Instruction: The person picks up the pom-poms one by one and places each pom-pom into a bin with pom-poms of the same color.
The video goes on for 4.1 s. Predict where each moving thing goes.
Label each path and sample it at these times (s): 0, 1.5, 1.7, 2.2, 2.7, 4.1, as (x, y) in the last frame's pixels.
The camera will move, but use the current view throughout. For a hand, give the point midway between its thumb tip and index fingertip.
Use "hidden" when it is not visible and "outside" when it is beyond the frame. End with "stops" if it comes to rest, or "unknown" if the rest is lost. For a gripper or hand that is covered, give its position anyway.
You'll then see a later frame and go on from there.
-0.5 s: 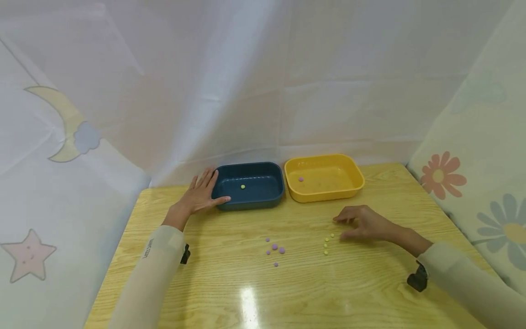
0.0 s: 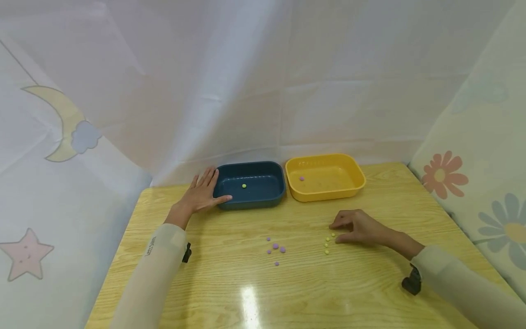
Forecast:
small yellow pom-pom: (333, 235) (323, 217) (320, 212) (304, 199) (292, 182) (274, 170)
right hand: (339, 236) (330, 221) (327, 216) (310, 202) (298, 185) (279, 167)

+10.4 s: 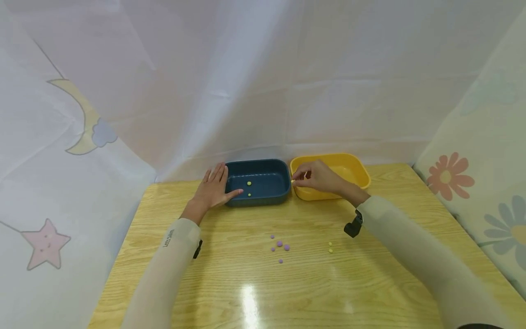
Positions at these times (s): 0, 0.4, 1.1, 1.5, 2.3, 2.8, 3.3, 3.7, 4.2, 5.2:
small yellow pom-pom: (293, 181) (286, 171) (280, 167) (279, 169) (276, 175) stops
right hand: (298, 184) (291, 174) (285, 168) (284, 165) (291, 166) (292, 180) (300, 201) (312, 216) (330, 229) (336, 246)

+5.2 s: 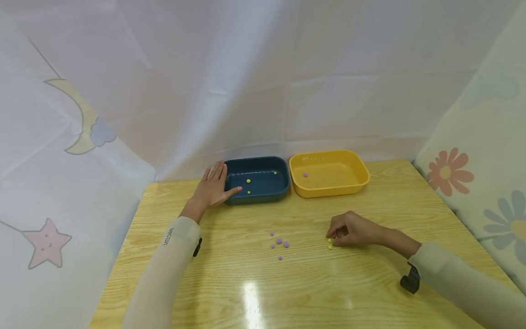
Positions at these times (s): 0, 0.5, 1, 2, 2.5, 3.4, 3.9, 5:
small yellow pom-pom: (330, 240) (329, 240) (328, 236) (312, 205) (298, 191) (284, 171) (279, 168) (261, 179)
right hand: (335, 243) (335, 243) (335, 240) (320, 208) (305, 195) (289, 173) (284, 170) (291, 164)

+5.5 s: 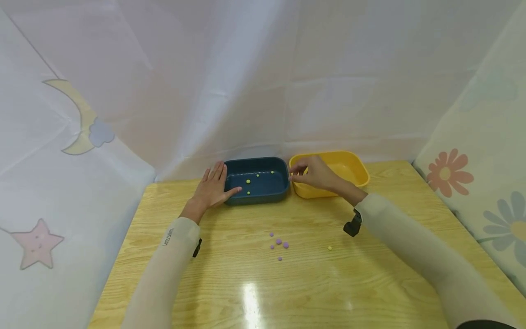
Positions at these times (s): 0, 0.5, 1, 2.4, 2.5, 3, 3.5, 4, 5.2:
small yellow pom-pom: (330, 248) (330, 248) (330, 248) (330, 248) (330, 248) (330, 248) (330, 246) (326, 227) (302, 178)
right hand: (295, 178) (304, 193) (315, 207) (337, 249) (337, 250) (337, 252) (336, 251) (332, 230) (308, 182)

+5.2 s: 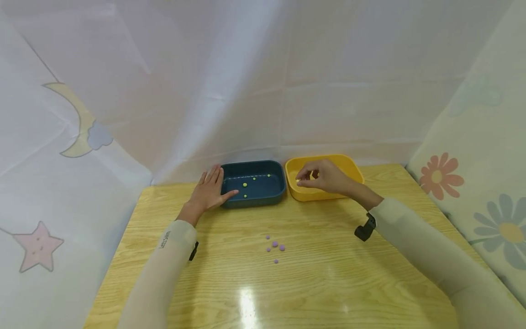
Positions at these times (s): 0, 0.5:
small yellow pom-pom: (298, 181) (288, 172)
right hand: (303, 184) (294, 174)

